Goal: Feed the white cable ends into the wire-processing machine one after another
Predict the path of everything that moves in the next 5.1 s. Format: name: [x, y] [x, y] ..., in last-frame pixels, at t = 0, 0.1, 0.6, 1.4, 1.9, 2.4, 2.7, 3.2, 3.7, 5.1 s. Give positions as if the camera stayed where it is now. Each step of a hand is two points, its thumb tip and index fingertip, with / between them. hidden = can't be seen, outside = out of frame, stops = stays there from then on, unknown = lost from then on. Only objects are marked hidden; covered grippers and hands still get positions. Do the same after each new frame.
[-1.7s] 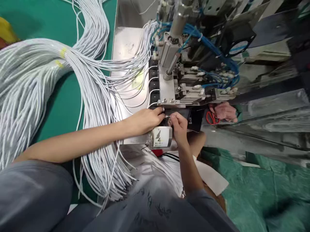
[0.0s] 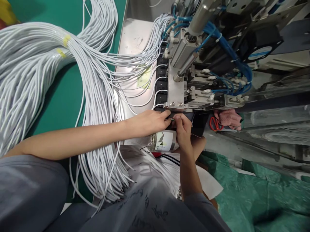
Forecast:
white cable: [172, 119] [172, 119] [171, 118] [152, 96] [153, 107] stops
white cable: hidden hidden hidden [118, 146] [168, 156] [181, 159] [181, 158] [180, 156] [179, 156] [182, 144]
left hand: [161, 121]/[166, 120] [161, 121]/[166, 119] [160, 121]/[163, 120] [158, 119]/[158, 122] [179, 163]/[180, 151] [181, 155]/[174, 157] [178, 151]/[174, 155] [178, 153]/[174, 157] [181, 156]/[177, 159] [180, 146]/[180, 148]
right hand: [176, 114]/[173, 121] [175, 114]/[173, 121] [174, 116]/[173, 124] [115, 149]/[117, 155] [167, 161]/[169, 159] [201, 166]/[184, 154] [199, 162]/[184, 153] [183, 160]/[183, 153] [182, 154]/[180, 153] [187, 139]/[180, 144]

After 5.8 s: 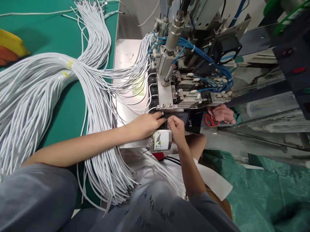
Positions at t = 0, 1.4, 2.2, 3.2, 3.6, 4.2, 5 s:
white cable: [166, 120] [166, 120] [165, 120] [147, 111] stops
bunch of white cables: [142, 58] [142, 58] [142, 58] [138, 61] [144, 55] [149, 53] [149, 52]
left hand: [156, 123]/[160, 122] [158, 123]/[161, 121] [157, 123]/[160, 122] [140, 84]/[138, 77] [146, 69]/[140, 55] [154, 50]/[148, 41] [151, 47]/[148, 43]
right hand: [168, 118]/[169, 125] [171, 121]/[166, 118] [167, 116]/[169, 123] [165, 128]/[164, 134] [166, 128]/[165, 135] [168, 129]/[165, 136] [165, 130]/[164, 137]

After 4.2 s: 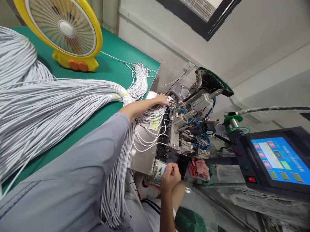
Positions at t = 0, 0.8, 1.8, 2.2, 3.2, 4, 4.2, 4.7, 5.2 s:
bunch of white cables: [164, 104] [164, 104] [150, 100] stops
white cable: hidden hidden hidden [128, 188] [166, 182] [171, 182] [170, 182] [166, 178] [166, 179]
left hand: [169, 107]/[167, 99] [168, 104]/[166, 100] [149, 115]/[155, 113] [152, 115]/[153, 114] [167, 187]/[162, 180] [166, 178]/[162, 178] [166, 179]/[163, 179] [163, 176]/[162, 178] [164, 179]/[159, 177]
right hand: [170, 164]/[166, 169] [168, 164]/[165, 170] [165, 162]/[163, 168] [133, 180]/[128, 180] [160, 182]/[159, 183] [175, 180]/[169, 175] [169, 181]/[168, 176] [165, 176]/[162, 176] [165, 173]/[161, 174]

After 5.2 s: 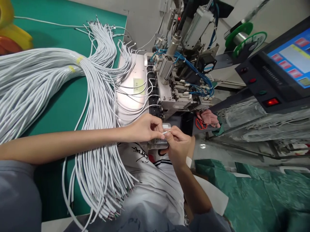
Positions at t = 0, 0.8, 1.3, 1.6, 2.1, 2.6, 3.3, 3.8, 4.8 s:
white cable: [165, 133] [162, 114] [162, 117] [162, 118] [163, 119] [159, 117] [149, 93] [150, 107] [150, 107]
white cable: hidden hidden hidden hidden hidden hidden [125, 144] [178, 137] [173, 134]
left hand: [166, 136]/[159, 136] [157, 113]/[155, 119] [162, 117]/[159, 120] [160, 117]/[161, 118] [157, 117]/[162, 117] [148, 118]/[148, 119] [156, 110]/[156, 116] [173, 136]/[174, 140] [172, 136]/[169, 140]
right hand: [165, 130]/[161, 133] [174, 115]/[169, 119] [167, 111]/[169, 119] [167, 111]/[167, 118] [167, 113]/[168, 119] [166, 111]/[167, 119] [126, 149]/[122, 153] [188, 137]/[181, 134] [175, 132]/[170, 136]

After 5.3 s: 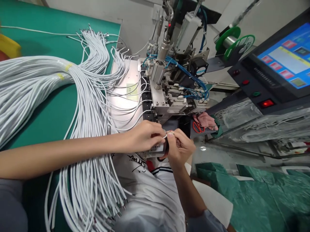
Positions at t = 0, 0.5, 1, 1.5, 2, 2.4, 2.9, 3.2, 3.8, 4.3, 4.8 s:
white cable: [166, 135] [158, 122] [158, 122] [152, 117] [143, 98] [144, 112] stops
white cable: hidden hidden hidden hidden [114, 154] [167, 143] [167, 138] [165, 135] stops
left hand: [163, 135]/[161, 142] [154, 122]/[151, 127] [150, 124]/[155, 122] [140, 118]/[141, 122] [141, 113]/[146, 116] [168, 147]/[170, 145] [166, 139]/[165, 142] [163, 136]/[158, 140] [162, 134]/[168, 140] [162, 136]/[162, 143] [163, 137]/[163, 144]
right hand: [170, 131]/[165, 138] [162, 117]/[164, 125] [160, 117]/[161, 124] [172, 119]/[170, 128] [115, 157]/[113, 162] [173, 145]/[176, 143] [179, 137]/[171, 136] [172, 134]/[169, 133] [168, 134]/[166, 133] [168, 134]/[164, 137] [166, 133]/[165, 139]

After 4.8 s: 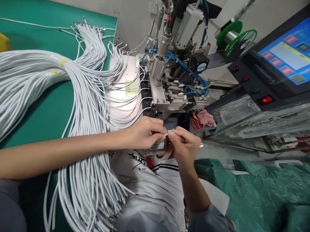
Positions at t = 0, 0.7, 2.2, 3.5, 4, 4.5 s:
white cable: [167, 133] [166, 126] [158, 118] [139, 106] stops
white cable: hidden hidden hidden [114, 130] [167, 126] [166, 125]
left hand: [165, 135]/[165, 142] [162, 129]/[160, 133] [146, 122]/[149, 122] [168, 154]/[160, 155] [163, 126]/[167, 130] [163, 127]/[166, 130]
right hand: [168, 131]/[166, 137] [170, 122]/[166, 129] [161, 114]/[162, 122] [129, 156]/[126, 156] [173, 128]/[171, 123] [165, 125]/[166, 127]

